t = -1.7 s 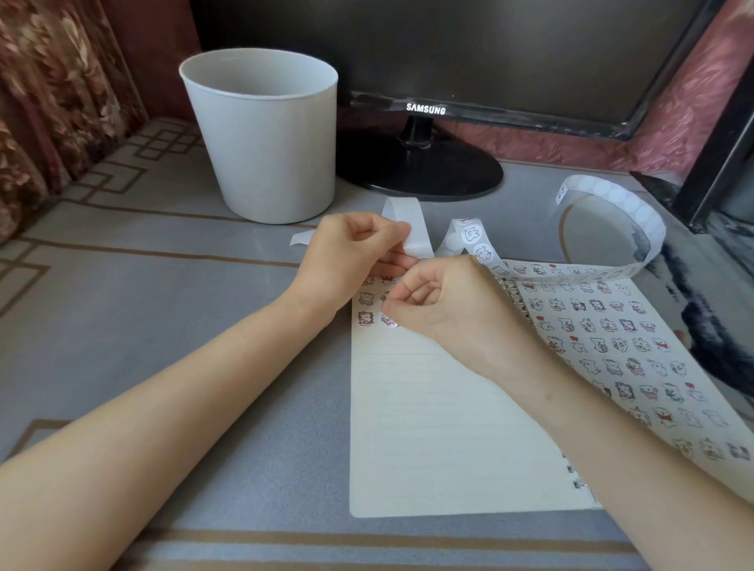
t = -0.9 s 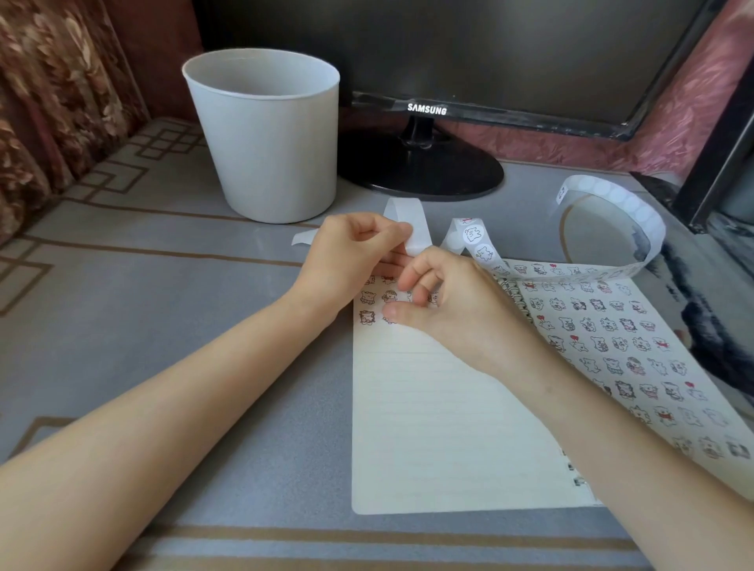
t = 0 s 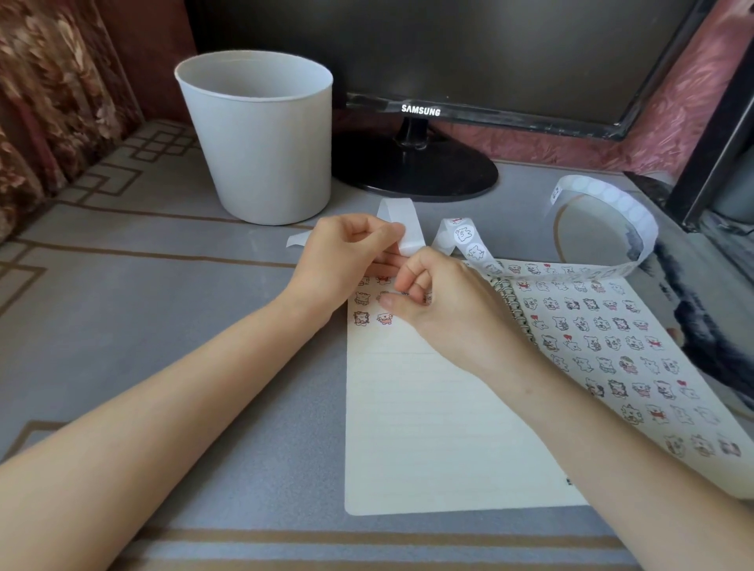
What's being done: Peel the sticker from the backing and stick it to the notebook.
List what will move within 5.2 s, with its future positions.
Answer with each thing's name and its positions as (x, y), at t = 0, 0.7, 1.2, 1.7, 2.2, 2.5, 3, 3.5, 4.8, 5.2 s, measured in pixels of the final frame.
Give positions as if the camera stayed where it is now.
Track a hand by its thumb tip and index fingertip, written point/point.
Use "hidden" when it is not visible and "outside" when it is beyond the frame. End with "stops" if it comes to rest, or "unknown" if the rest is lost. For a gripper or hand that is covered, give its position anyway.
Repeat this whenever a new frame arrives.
long white sticker backing strip: (411, 235) (412, 235) (410, 233) (420, 223) (427, 222) (424, 223) (433, 219) (421, 240) stops
round cartoon sticker: hidden hidden hidden (425, 238) (425, 238) (425, 238) (430, 242) (429, 228) (409, 314) (410, 315)
left hand: (402, 228)/(402, 249) (401, 226)/(401, 250) (398, 214)/(398, 238) (394, 187)/(413, 223) (420, 219)/(422, 232) (421, 219)/(424, 233) (426, 224)/(429, 232) (409, 225)/(410, 238) stops
right hand: (376, 292)/(398, 287) (355, 292)/(396, 283) (411, 249)/(421, 252) (430, 238)/(437, 228) (432, 234)/(430, 228) (431, 236)/(430, 228) (436, 240)/(439, 236) (429, 231)/(436, 227) (402, 303)/(408, 306) (399, 304)/(407, 307)

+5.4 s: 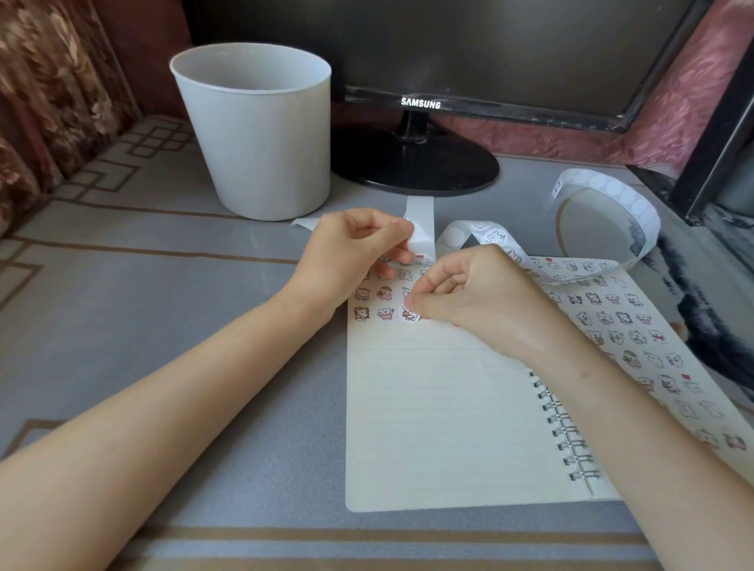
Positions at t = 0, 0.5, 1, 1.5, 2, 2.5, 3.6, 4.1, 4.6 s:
long white sticker backing strip: (423, 239) (423, 240) (420, 238) (422, 238) (416, 228) (428, 212) (430, 213) (434, 217) (427, 233)
round cartoon sticker with red heart: hidden hidden hidden hidden (428, 236) (428, 236) (437, 229) (434, 241) (448, 228)
left hand: (408, 226)/(411, 238) (409, 227)/(411, 239) (407, 226)/(408, 238) (408, 225)/(409, 240) (403, 206)/(406, 223) (412, 199)/(420, 224) (430, 230)/(438, 225) (423, 228)/(428, 237) (416, 224)/(416, 236)
right hand: (401, 299)/(408, 303) (402, 302)/(411, 305) (399, 281)/(423, 279) (385, 300)/(423, 277) (420, 238)/(441, 226) (434, 229)/(437, 219) (439, 225)/(441, 219) (433, 235)/(438, 232) (444, 223)/(452, 222)

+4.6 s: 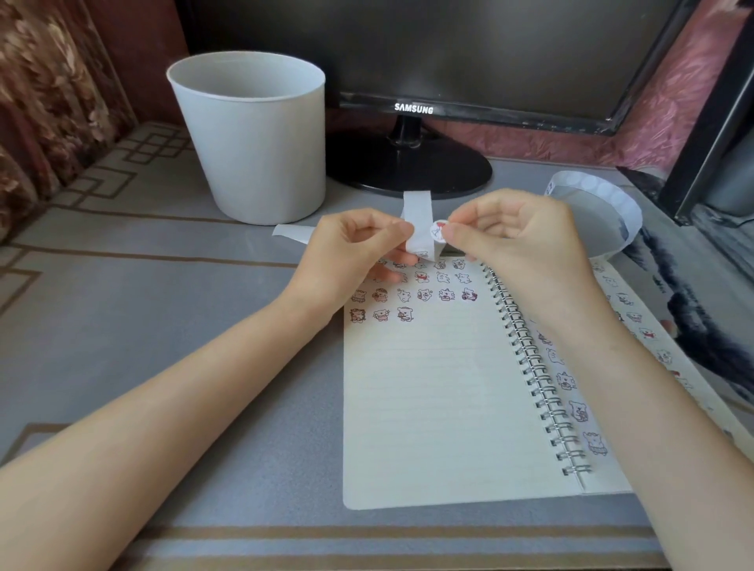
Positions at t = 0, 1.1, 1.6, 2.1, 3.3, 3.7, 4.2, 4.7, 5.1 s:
long white sticker backing strip: (421, 235) (417, 241) (417, 242) (418, 242) (416, 242) (415, 239) (432, 231) (440, 223) (437, 223)
round cartoon sticker with red heart: (439, 231) (428, 311) stops
round cartoon sticker: (426, 258) (426, 258) (426, 258) (426, 258) (426, 258) (426, 258) (426, 258) (426, 258) (447, 248)
left hand: (410, 227)/(410, 238) (406, 232)/(405, 243) (407, 232)/(405, 245) (406, 232)/(407, 243) (407, 232)/(406, 245) (406, 225)/(406, 240) (420, 217)/(418, 228) (434, 239)/(437, 243) (436, 241)/(442, 242)
right hand: (437, 226)/(445, 224) (419, 298)/(426, 301) (419, 300)/(426, 303) (417, 302)/(428, 304) (416, 294)/(435, 284) (431, 288)/(439, 283) (440, 249)/(445, 242) (452, 241)/(446, 232) (451, 244)/(446, 236)

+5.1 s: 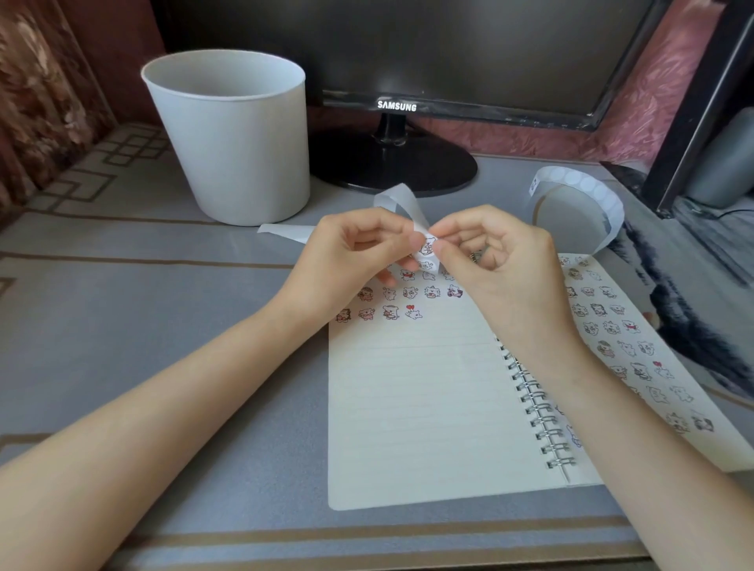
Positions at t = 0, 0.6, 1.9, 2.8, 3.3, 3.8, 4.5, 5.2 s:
long white sticker backing strip: (419, 220) (426, 228) (412, 247) (412, 249) (412, 248) (412, 249) (414, 238) (422, 232)
round cartoon sticker: (426, 245) (422, 255) (436, 310) stops
left hand: (420, 239)/(425, 239) (413, 237)/(418, 249) (398, 238)/(399, 250) (401, 239)/(400, 252) (399, 238)/(398, 252) (399, 238)/(399, 253) (404, 220)/(400, 239) (422, 247)/(426, 252)
right hand: (435, 241)/(430, 234) (425, 251)/(431, 250) (426, 296)/(438, 303) (426, 300)/(440, 304) (440, 294)/(444, 288) (437, 286)/(448, 282) (422, 261)/(424, 250) (437, 250)/(435, 246)

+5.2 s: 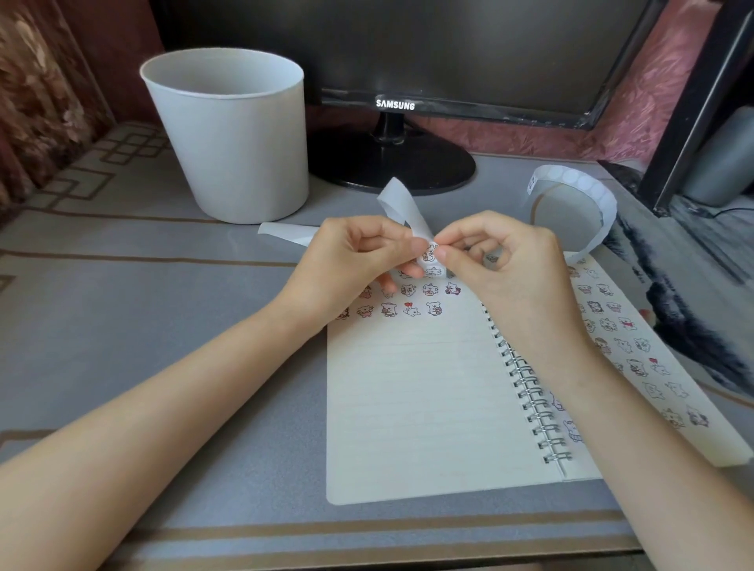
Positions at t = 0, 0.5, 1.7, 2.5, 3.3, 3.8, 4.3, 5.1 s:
long white sticker backing strip: (421, 230) (424, 229) (417, 244) (417, 246) (417, 247) (417, 247) (419, 239) (434, 227)
round cartoon sticker: (430, 252) (433, 251) (460, 302) (457, 306) stops
left hand: (420, 245)/(424, 250) (425, 246)/(431, 250) (404, 238)/(404, 251) (404, 239)/(402, 252) (404, 240)/(405, 251) (404, 239)/(404, 253) (407, 222)/(407, 238) (427, 247)/(432, 244)
right hand: (435, 248)/(433, 243) (431, 250)/(435, 244) (451, 291)/(459, 295) (448, 295)/(456, 299) (448, 295)/(465, 279) (452, 295)/(464, 283) (426, 262)/(433, 251) (443, 248)/(439, 237)

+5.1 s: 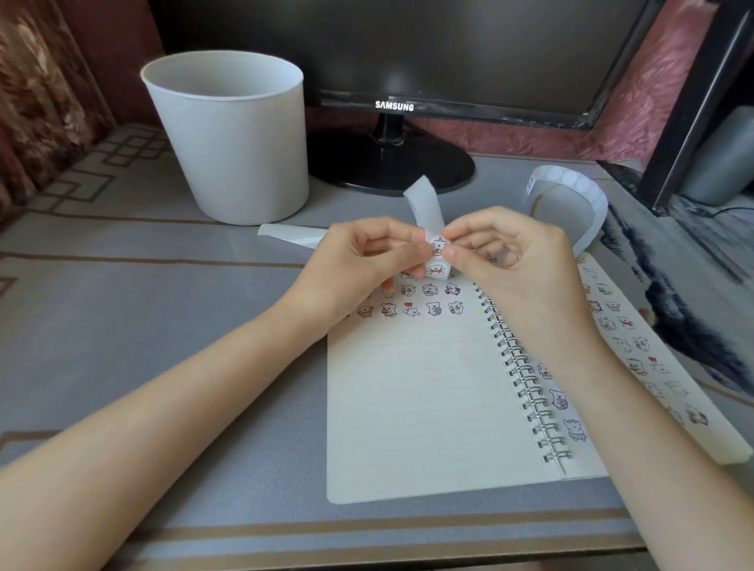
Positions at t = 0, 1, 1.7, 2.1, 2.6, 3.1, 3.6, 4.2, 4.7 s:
long white sticker backing strip: (434, 227) (437, 233) (411, 232) (407, 241) (407, 242) (407, 244) stops
round cartoon sticker: (437, 246) (438, 253) (406, 257) (339, 326) stops
left hand: (426, 247)/(432, 244) (430, 246)/(435, 254) (395, 231)/(399, 240) (392, 236)/(395, 246) (392, 236)/(395, 247) stops
right hand: (442, 248)/(438, 237) (439, 253)/(443, 248) (408, 256)/(418, 251) (339, 317)/(343, 322) (338, 318)/(342, 321) (339, 317)/(343, 323) (339, 319)/(342, 324) (343, 314)/(345, 319) (339, 324)/(346, 325)

